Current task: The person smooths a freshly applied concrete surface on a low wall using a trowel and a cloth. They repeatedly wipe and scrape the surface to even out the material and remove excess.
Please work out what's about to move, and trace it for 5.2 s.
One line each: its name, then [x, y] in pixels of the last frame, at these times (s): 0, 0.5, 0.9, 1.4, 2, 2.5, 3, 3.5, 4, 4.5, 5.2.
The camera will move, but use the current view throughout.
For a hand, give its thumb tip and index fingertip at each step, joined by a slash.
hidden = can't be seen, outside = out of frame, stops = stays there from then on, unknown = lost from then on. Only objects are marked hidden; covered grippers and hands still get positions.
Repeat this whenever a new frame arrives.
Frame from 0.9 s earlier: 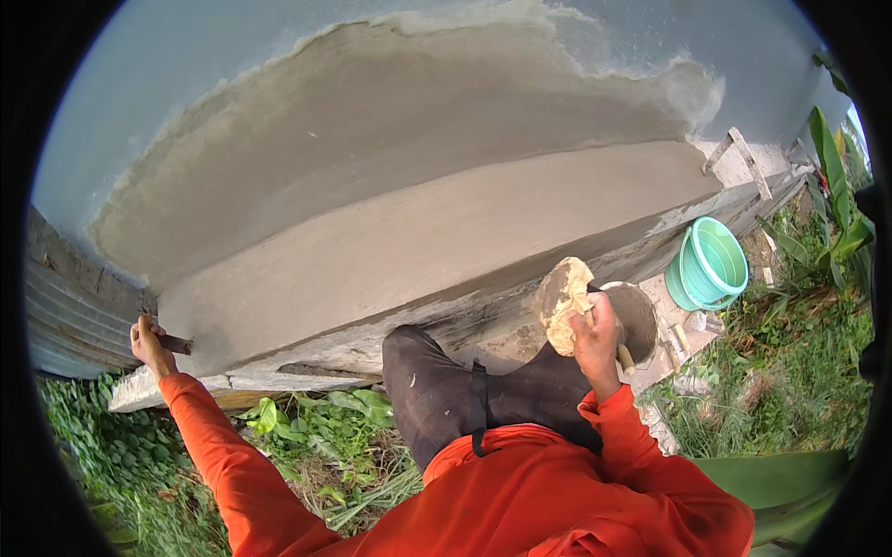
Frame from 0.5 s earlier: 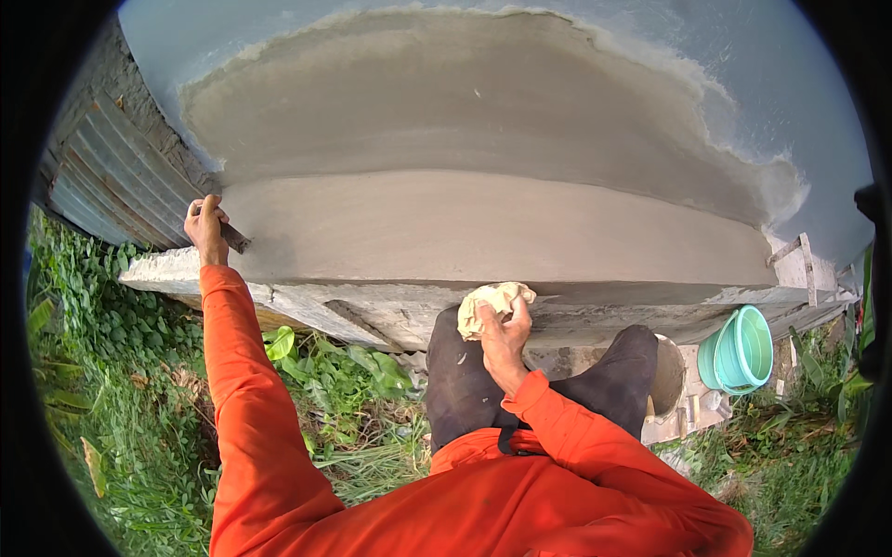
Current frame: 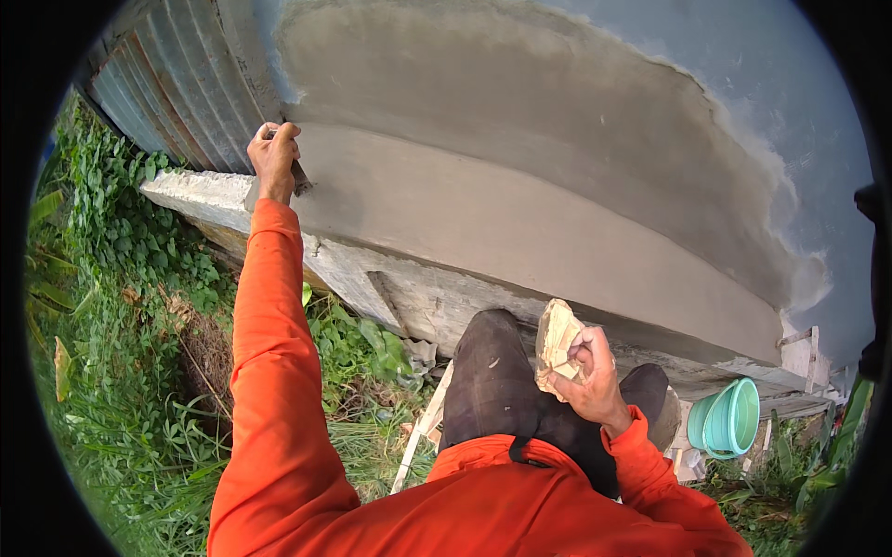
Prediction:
crumpled tan paper wad: [557, 345] [360, 277] [505, 278] [374, 217] [527, 279] [444, 234] [674, 303] [330, 249] [353, 211] [636, 310] [508, 250]
right hand: [550, 376]/[568, 349] [369, 328]/[366, 316] [509, 309]/[497, 290] [407, 233]/[370, 230] [567, 304]/[528, 302] [488, 247]/[448, 250] [687, 337]/[675, 302] [349, 283]/[320, 269] [386, 224]/[350, 227] [672, 331]/[641, 317] [519, 290]/[496, 271]

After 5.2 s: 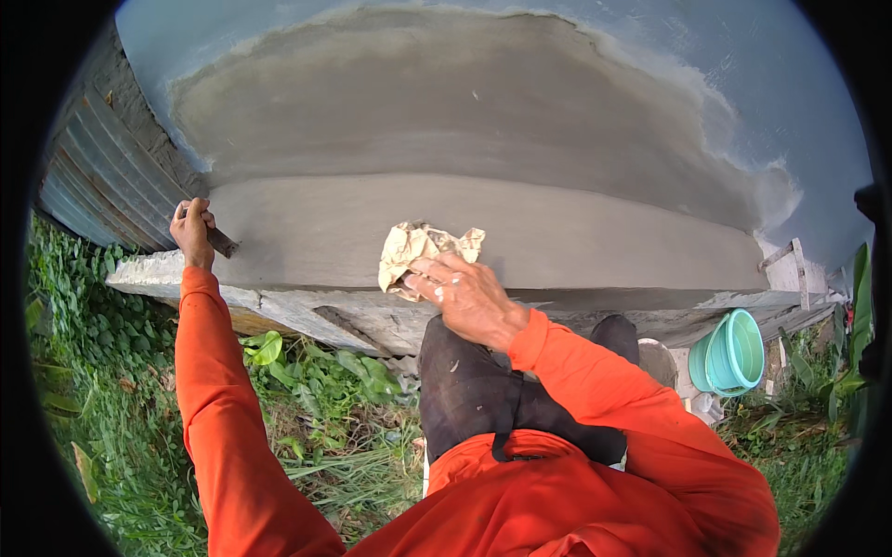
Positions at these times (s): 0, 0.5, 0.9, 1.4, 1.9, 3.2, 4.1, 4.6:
crumpled tan paper wad: [421, 256] [580, 264] [637, 265] [458, 270] [670, 250] [665, 311] [665, 435] [645, 434]
right hand: [443, 292]/[414, 280] [570, 303]/[559, 273] [645, 302]/[631, 280] [469, 312]/[444, 283] [674, 260]/[683, 223] [684, 326]/[681, 302] [664, 433]/[675, 430] [633, 432]/[631, 438]

